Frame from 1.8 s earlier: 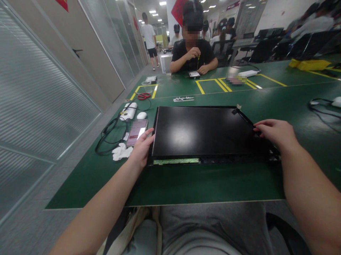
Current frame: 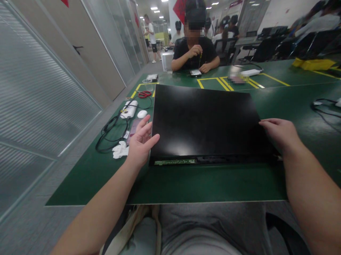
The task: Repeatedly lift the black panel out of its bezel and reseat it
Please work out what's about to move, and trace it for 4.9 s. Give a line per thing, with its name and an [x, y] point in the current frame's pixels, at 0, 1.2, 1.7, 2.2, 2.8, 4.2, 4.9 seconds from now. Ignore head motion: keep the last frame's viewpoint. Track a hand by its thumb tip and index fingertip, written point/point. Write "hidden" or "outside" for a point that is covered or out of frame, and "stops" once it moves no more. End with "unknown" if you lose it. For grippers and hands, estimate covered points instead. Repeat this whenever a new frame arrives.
black flat display panel: [207, 122] hidden [286, 107] [290, 107] [281, 110] [285, 100] [218, 121]
left hand: [160, 137]/[155, 122] [159, 136]/[160, 131] [165, 146]/[167, 140] [167, 149]/[168, 141] [168, 151]/[170, 143] [167, 147]/[168, 139] [154, 131]/[158, 126]

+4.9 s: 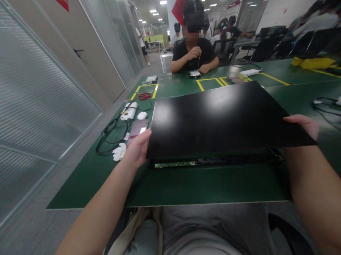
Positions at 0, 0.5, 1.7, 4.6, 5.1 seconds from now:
black flat display panel: [217, 122] [200, 124] [203, 132] stops
left hand: [154, 132]/[157, 128] [156, 136]/[151, 123] [162, 142]/[156, 131] [158, 139]/[157, 128] [161, 141]/[156, 129]

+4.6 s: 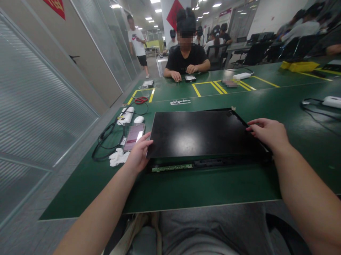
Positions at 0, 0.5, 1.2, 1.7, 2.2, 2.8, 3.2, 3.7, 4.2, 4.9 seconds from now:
left hand: [154, 143]/[154, 132] [158, 145]/[153, 133] [160, 146]/[154, 133] [161, 146]/[155, 133] [162, 146]/[156, 133] [161, 147]/[155, 134] [161, 147]/[155, 134] [162, 147]/[156, 134] [162, 147]/[155, 134] [159, 150]/[155, 137]

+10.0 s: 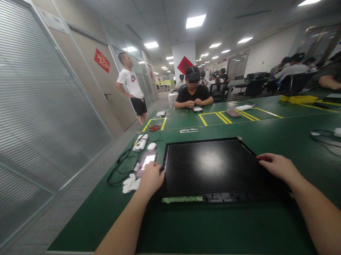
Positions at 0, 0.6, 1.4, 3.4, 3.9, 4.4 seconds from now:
black flat display panel: [211, 166] [212, 165] [210, 163] [213, 158] [213, 156] [215, 151]
left hand: [162, 171]/[161, 170] [161, 169]/[165, 169] [167, 161]/[161, 159] [174, 166]/[169, 148] [171, 166]/[167, 148] [158, 160]/[159, 146]
right hand: [260, 161]/[256, 160] [259, 160]/[257, 160] [258, 161]/[255, 161] [257, 154]/[256, 157] [256, 153]/[256, 157] [271, 148]/[268, 145]

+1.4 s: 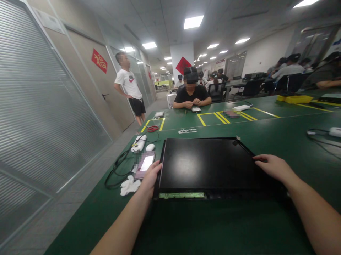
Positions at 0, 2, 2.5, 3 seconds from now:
black flat display panel: [209, 163] [212, 158] [211, 156] [213, 152]
left hand: [166, 162]/[160, 160] [172, 168]/[167, 149] [170, 167]/[165, 149] [156, 162]/[157, 147]
right hand: [256, 161]/[253, 160] [255, 154]/[254, 157] [254, 153]/[254, 157] [268, 148]/[265, 145]

